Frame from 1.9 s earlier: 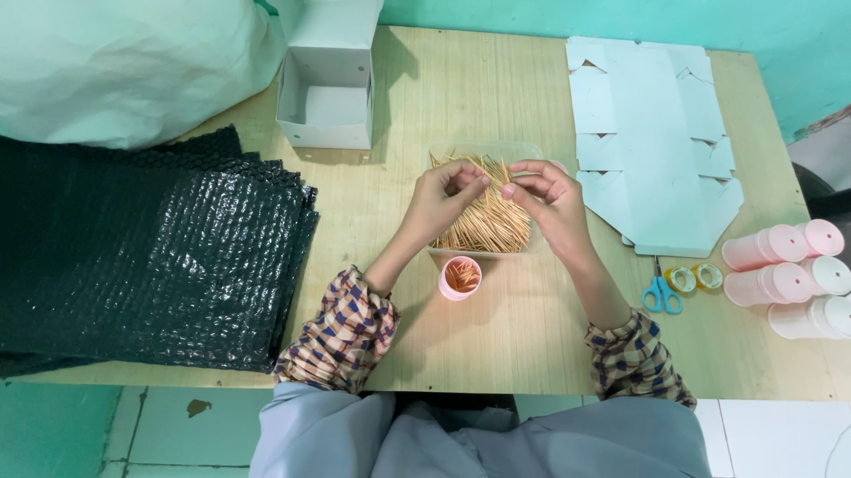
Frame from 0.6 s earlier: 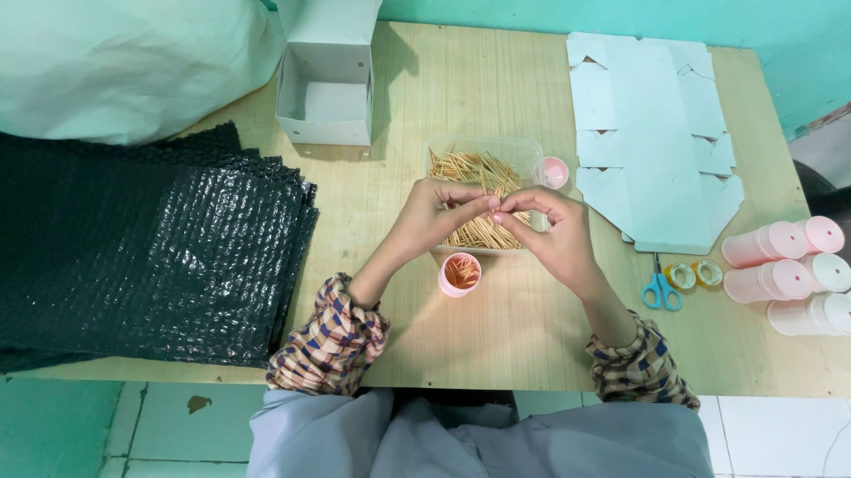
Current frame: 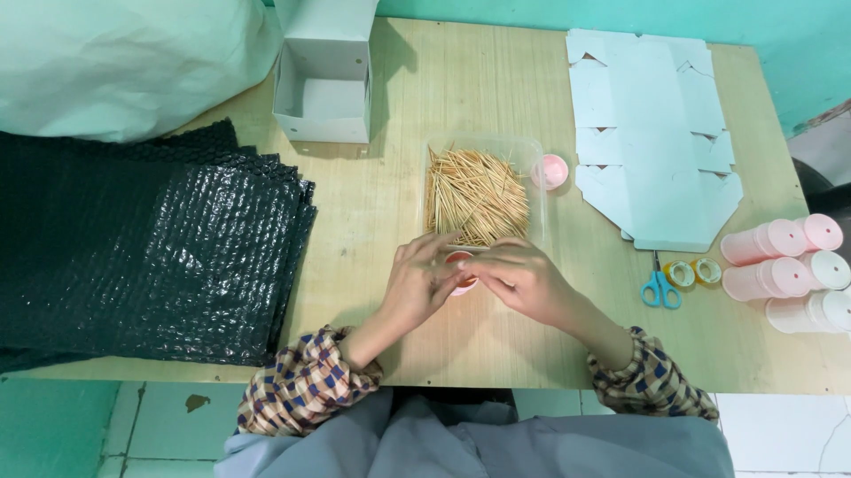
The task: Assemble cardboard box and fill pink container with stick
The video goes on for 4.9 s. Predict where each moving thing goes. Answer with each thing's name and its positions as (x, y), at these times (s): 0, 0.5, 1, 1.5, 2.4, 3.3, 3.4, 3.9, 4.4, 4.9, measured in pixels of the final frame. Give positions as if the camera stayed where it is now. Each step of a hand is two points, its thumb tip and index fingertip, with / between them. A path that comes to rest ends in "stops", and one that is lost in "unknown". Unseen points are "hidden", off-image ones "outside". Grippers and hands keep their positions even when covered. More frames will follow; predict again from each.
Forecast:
small bunch of toothpicks: hidden hidden (477, 195) (497, 179) (495, 174) (499, 179) (499, 179) (493, 180) (481, 167) (497, 220)
left hand: (465, 276)/(467, 271) (466, 249)/(469, 234) (460, 208)/(454, 210) (469, 178)/(465, 161) (488, 180)/(493, 180) (497, 175)/(503, 168) (493, 177)/(499, 171) (495, 176)/(499, 173) (487, 165)/(490, 157) (491, 233)/(503, 230)
right hand: (476, 271)/(463, 268) (486, 234)/(475, 227) (495, 202)/(488, 198) (513, 187)/(512, 167) (502, 190)/(502, 170) (502, 190)/(505, 172) (502, 191)/(506, 173) (501, 196)/(500, 182) (505, 198)/(507, 181) (500, 224)/(492, 196)

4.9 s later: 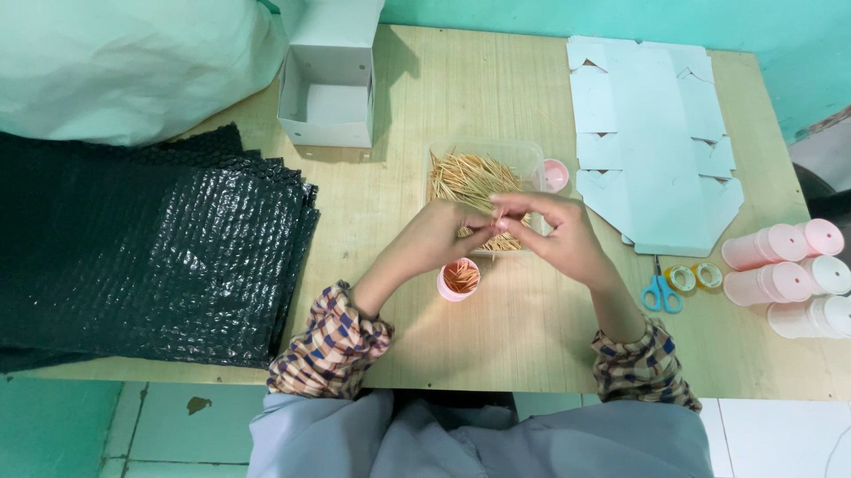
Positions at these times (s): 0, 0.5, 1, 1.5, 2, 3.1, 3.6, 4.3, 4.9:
small bunch of toothpicks: (496, 223) (474, 265) (466, 275) hidden hidden hidden hidden hidden hidden
small bunch of toothpicks: hidden hidden hidden hidden hidden (486, 193) (499, 189) (492, 200) (462, 271)
left hand: (490, 236)/(502, 232) (463, 271)/(476, 268) (464, 285)/(469, 287) (464, 242)/(471, 229) (452, 218)/(451, 221) (470, 160)/(475, 150) (490, 207)/(499, 196) (489, 213)/(500, 214) (462, 282)/(464, 275)
right hand: (499, 226)/(491, 199) (483, 262)/(475, 259) (473, 275)/(466, 274) (481, 231)/(479, 221) (481, 225)/(483, 217) (491, 209)/(491, 185) (503, 186)/(500, 172) (493, 200)/(487, 178) (470, 273)/(463, 272)

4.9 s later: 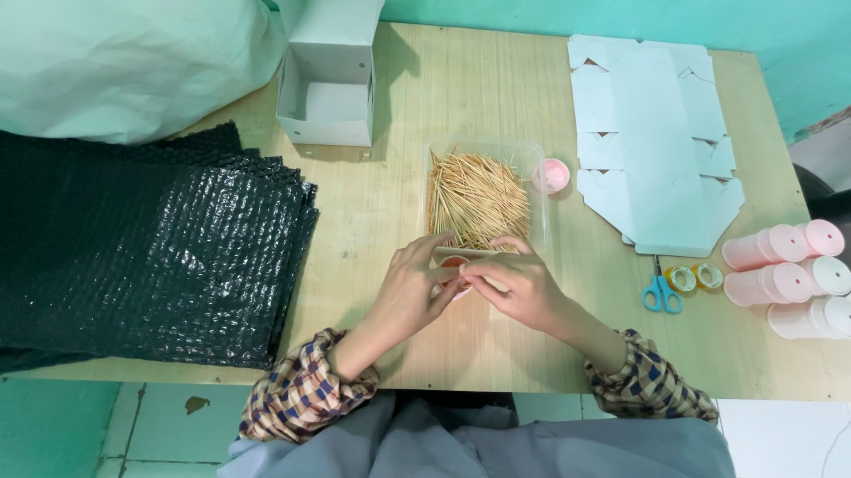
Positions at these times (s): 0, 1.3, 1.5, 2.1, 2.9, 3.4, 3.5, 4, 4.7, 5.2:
small bunch of toothpicks: hidden (498, 165) (499, 162) (500, 171) (486, 178) (497, 217) (489, 241) (464, 271) hidden hidden
left hand: (461, 283)/(463, 277) (478, 178)/(476, 164) (475, 172)/(466, 162) (491, 180)/(503, 169) (483, 168)/(489, 167) (481, 233)/(496, 225) (473, 254)/(488, 248) (461, 281)/(465, 274) (466, 213)/(470, 202) (458, 203)/(452, 205)
right hand: (469, 274)/(462, 273) (514, 173)/(510, 167) (516, 168)/(511, 164) (506, 176)/(502, 170) (489, 193)/(487, 186) (501, 226)/(499, 192) (496, 244)/(489, 225) (473, 272)/(467, 268) (481, 216)/(476, 203) (497, 199)/(489, 192)

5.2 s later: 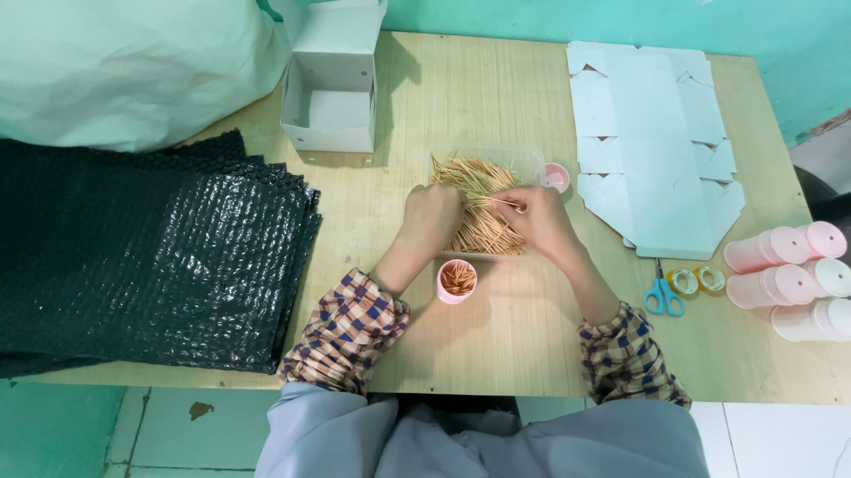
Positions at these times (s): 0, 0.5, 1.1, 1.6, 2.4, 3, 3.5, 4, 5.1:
small bunch of toothpicks: (483, 200) (497, 198) (492, 200) (495, 178) (510, 193) (514, 196) (477, 266) (463, 278) hidden
left hand: (458, 209)/(452, 212) (483, 211)/(490, 196) (476, 211)/(485, 210) (477, 197)/(489, 192) (497, 212)/(509, 201) (504, 211)/(509, 184) (470, 275)/(475, 279) (459, 284)/(465, 273) (473, 182)/(446, 129)
right hand: (497, 205)/(489, 199) (511, 203)/(501, 191) (505, 201)/(497, 189) (510, 191)/(511, 164) (518, 189)/(523, 173) (524, 189)/(534, 160) (480, 261)/(481, 253) (469, 276)/(470, 272) (506, 183)/(507, 171)

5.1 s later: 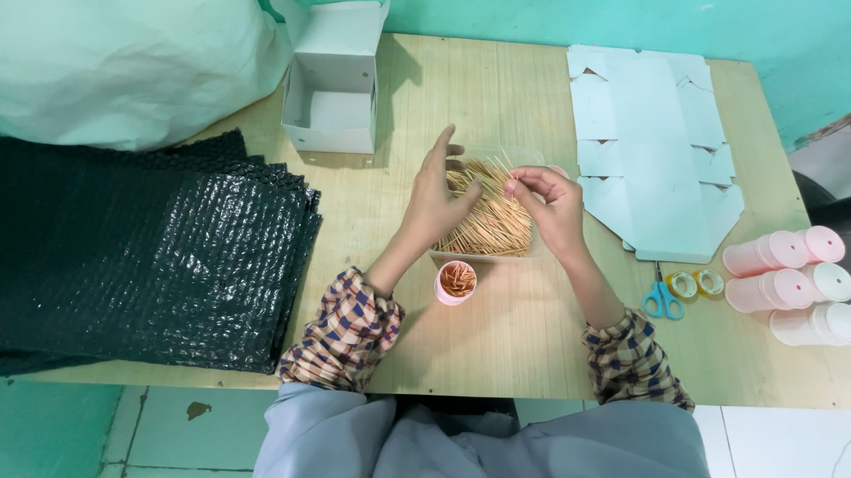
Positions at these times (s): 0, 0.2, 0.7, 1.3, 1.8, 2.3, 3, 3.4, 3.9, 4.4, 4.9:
small bunch of toothpicks: (503, 173) (498, 177) (481, 169) (496, 218) (495, 206) (493, 203) (474, 249) (462, 274) (465, 273) hidden hidden
left hand: (475, 183)/(448, 130) (507, 182)/(510, 182) (487, 173)/(491, 165) (491, 233)/(503, 229) (488, 218)/(498, 210) (480, 212)/(489, 205) (474, 260)/(486, 261) (471, 292)/(472, 293) (463, 281)/(469, 280) (465, 218)/(462, 210) (465, 212)/(468, 203)
right hand: (507, 185)/(509, 172) (498, 192)/(501, 177) (488, 208)/(502, 164) (496, 227)/(494, 198) (498, 204)/(499, 174) (503, 203)/(499, 177) (478, 245)/(475, 235) (468, 278)/(461, 274) (480, 269)/(470, 263) (498, 217)/(495, 200) (508, 204)/(504, 189)

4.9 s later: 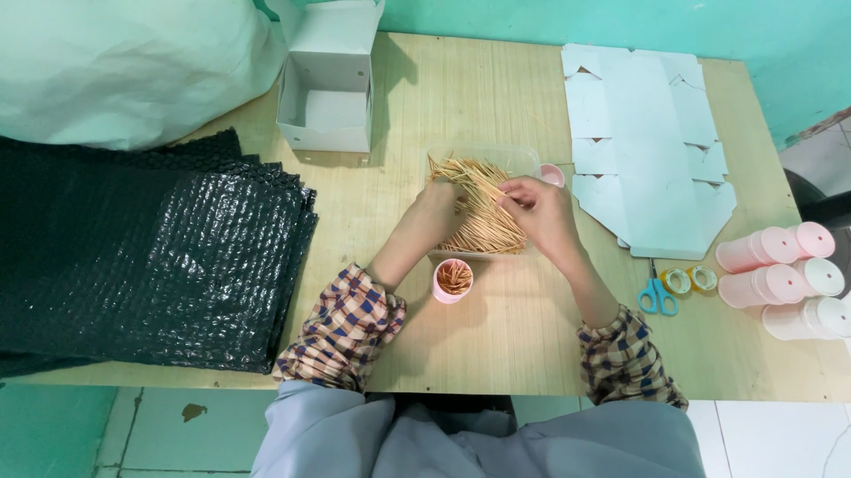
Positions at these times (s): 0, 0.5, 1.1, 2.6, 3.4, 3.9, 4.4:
small bunch of toothpicks: (491, 193) (490, 183) (485, 183) (461, 264) hidden hidden hidden
small bunch of toothpicks: hidden hidden hidden hidden hidden (500, 206) (487, 192)
left hand: (461, 211)/(464, 203) (486, 184)/(486, 191) (480, 183)/(476, 190) (457, 274)/(471, 272) (462, 236)/(461, 216) (457, 221)/(455, 211) (489, 208)/(473, 192)
right hand: (503, 203)/(499, 189) (495, 199)/(496, 184) (501, 188)/(495, 186) (467, 259)/(460, 254) (483, 234)/(486, 216) (497, 224)/(491, 203) (500, 202)/(508, 180)

